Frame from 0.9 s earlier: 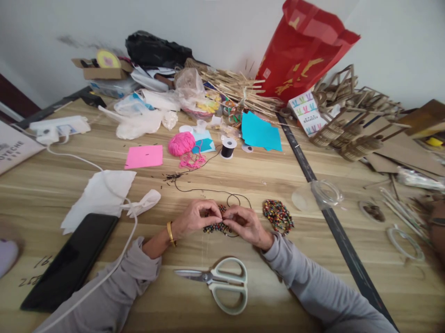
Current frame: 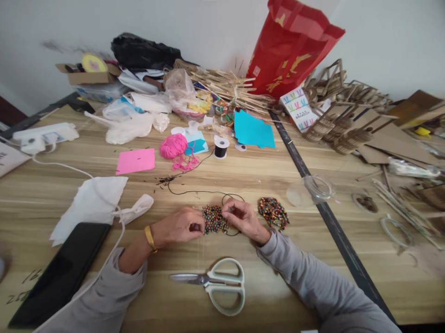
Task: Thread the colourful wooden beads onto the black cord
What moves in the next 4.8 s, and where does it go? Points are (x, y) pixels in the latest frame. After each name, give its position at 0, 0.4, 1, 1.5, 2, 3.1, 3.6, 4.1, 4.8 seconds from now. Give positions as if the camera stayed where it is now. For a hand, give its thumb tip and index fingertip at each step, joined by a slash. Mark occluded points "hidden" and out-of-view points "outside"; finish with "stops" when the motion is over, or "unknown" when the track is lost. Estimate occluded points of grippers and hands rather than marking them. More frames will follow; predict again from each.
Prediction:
small wooden bead: hidden hidden hidden hidden (221, 235) (217, 218) stops
left hand: (202, 231)/(200, 237) (202, 230)/(201, 235) (205, 248)/(205, 252) (212, 247)/(210, 249) (214, 241)/(213, 244) (218, 223)/(216, 217) stops
right hand: (223, 214)/(224, 215) (223, 215)/(224, 216) (223, 215)/(223, 216) (222, 214)/(222, 215) (225, 209)/(226, 211) (225, 217)/(228, 218) (221, 223)/(224, 222) stops

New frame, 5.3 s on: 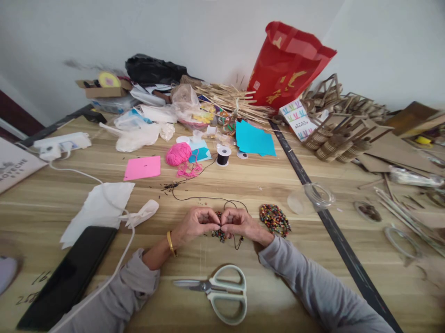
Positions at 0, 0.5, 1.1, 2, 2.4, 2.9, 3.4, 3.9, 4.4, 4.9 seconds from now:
black cord with threaded beads: (234, 233) (234, 233) (235, 233) (230, 237) (230, 237) (232, 236) (232, 235) (233, 234) (250, 224) (238, 228)
small wooden bead: hidden hidden hidden hidden hidden hidden hidden hidden (208, 203) (218, 219)
left hand: (222, 230)/(218, 225) (222, 231)/(219, 226) (221, 230)/(217, 227) (221, 228)/(217, 228) (221, 229)/(218, 228) (219, 222)/(215, 222) (205, 203)/(205, 204) (206, 204)/(209, 204) (208, 205)/(208, 206) (218, 222)/(216, 221)
right hand: (222, 230)/(224, 227) (222, 231)/(225, 228) (222, 228)/(223, 227) (228, 238)/(231, 239) (224, 236)/(223, 230) (223, 233)/(221, 226) (225, 229)/(225, 227) (227, 227)/(226, 225) (250, 214)/(248, 216) (233, 220)/(232, 219)

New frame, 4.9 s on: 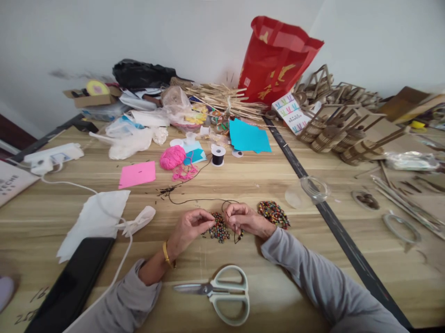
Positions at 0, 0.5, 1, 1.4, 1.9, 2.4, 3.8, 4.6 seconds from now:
black cord with threaded beads: (235, 228) (238, 231) (238, 232) (238, 232) (238, 232) (237, 233) (232, 237) (230, 238)
left hand: (215, 223)/(214, 223) (217, 225)/(215, 222) (219, 227)/(216, 224) (218, 227)/(216, 225) (220, 228)/(217, 225) (220, 228)/(218, 226) (221, 230)/(218, 231) (221, 229)/(218, 231)
right hand: (230, 220)/(229, 220) (226, 222)/(230, 226) (224, 226)/(228, 229) (223, 227)/(228, 230) (223, 225)/(228, 229) (223, 227)/(228, 230) (223, 232)/(222, 230) (224, 236)/(221, 230)

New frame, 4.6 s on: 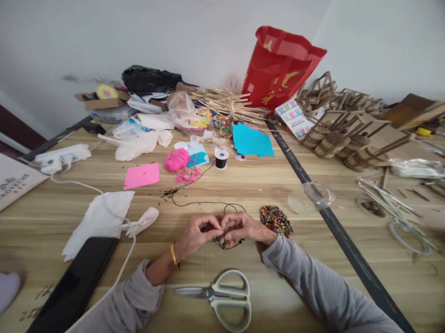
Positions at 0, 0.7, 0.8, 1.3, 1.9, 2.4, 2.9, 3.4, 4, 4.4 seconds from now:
left hand: (224, 232)/(220, 234) (225, 238)/(222, 235) (226, 240)/(223, 239) (225, 246)/(228, 249) (222, 230)/(221, 229) stops
right hand: (226, 240)/(223, 233) (227, 237)/(226, 235) (228, 234)/(227, 232) stops

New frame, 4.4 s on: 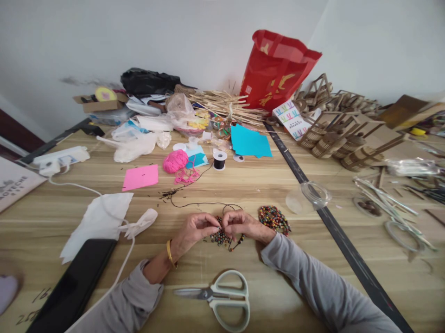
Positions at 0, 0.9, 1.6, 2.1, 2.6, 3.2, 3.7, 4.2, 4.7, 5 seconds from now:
left hand: (220, 232)/(219, 228) (220, 231)/(218, 228) (223, 232)/(218, 231) (222, 229)/(217, 231) (222, 232)/(218, 233) (223, 232)/(219, 232) (222, 231)/(218, 233) (221, 228)/(218, 227) (230, 246)/(233, 248) (230, 243)/(232, 246)

